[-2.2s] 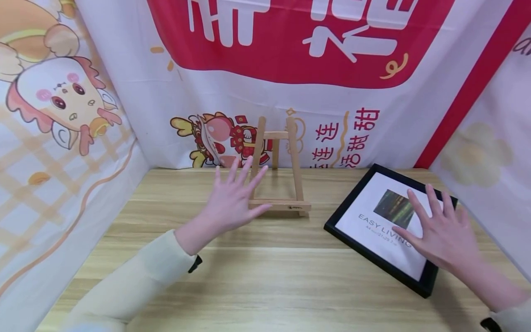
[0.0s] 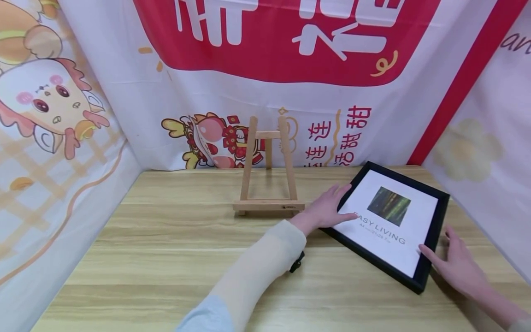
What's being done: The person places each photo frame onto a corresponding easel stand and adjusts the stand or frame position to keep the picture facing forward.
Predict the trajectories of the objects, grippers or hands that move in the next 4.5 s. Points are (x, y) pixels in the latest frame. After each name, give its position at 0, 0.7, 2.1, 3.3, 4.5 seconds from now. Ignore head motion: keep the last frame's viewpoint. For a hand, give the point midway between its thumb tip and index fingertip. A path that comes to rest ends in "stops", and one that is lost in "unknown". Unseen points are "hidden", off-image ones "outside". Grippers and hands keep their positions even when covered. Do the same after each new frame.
black photo frame: (387, 219) (387, 220) (386, 222) (387, 223) (385, 202)
left hand: (349, 199) (347, 202) (339, 207) (340, 210) (331, 196)
right hand: (431, 233) (427, 234) (428, 237) (429, 235) (433, 213)

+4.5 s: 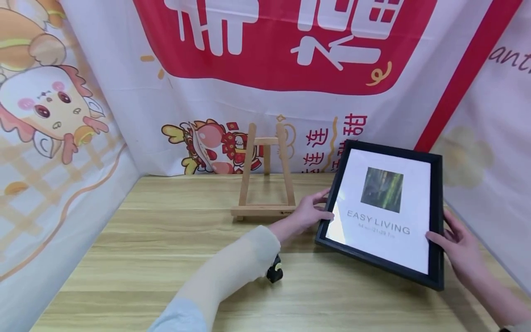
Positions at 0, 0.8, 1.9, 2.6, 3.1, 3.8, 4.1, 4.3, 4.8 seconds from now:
black photo frame: (381, 207) (358, 177) (289, 150) (274, 141) (267, 142) stops
left hand: (329, 201) (299, 181) (235, 174) (223, 163) (219, 164) stops
right hand: (428, 218) (407, 192) (334, 162) (317, 154) (309, 155) (309, 156) (308, 156) (308, 156) (309, 163)

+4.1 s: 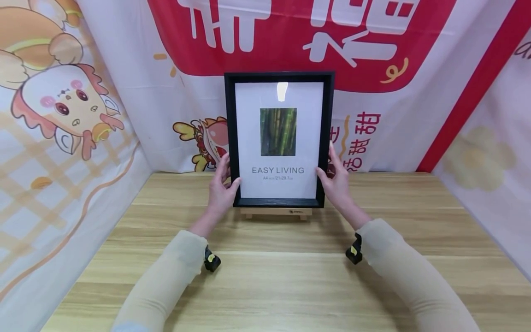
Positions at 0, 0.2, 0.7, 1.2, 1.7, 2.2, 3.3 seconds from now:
black photo frame: (279, 144) (278, 144) (278, 143) (279, 144) (279, 144) (281, 146) (304, 156)
small wooden easel: (276, 212) (276, 212) (276, 212) (276, 212) (276, 212) (279, 214) (300, 227)
left hand: (231, 164) (231, 164) (231, 166) (229, 189) (235, 192) (237, 194) (255, 206)
right hand: (319, 155) (319, 155) (320, 162) (321, 190) (315, 196) (317, 195) (341, 208)

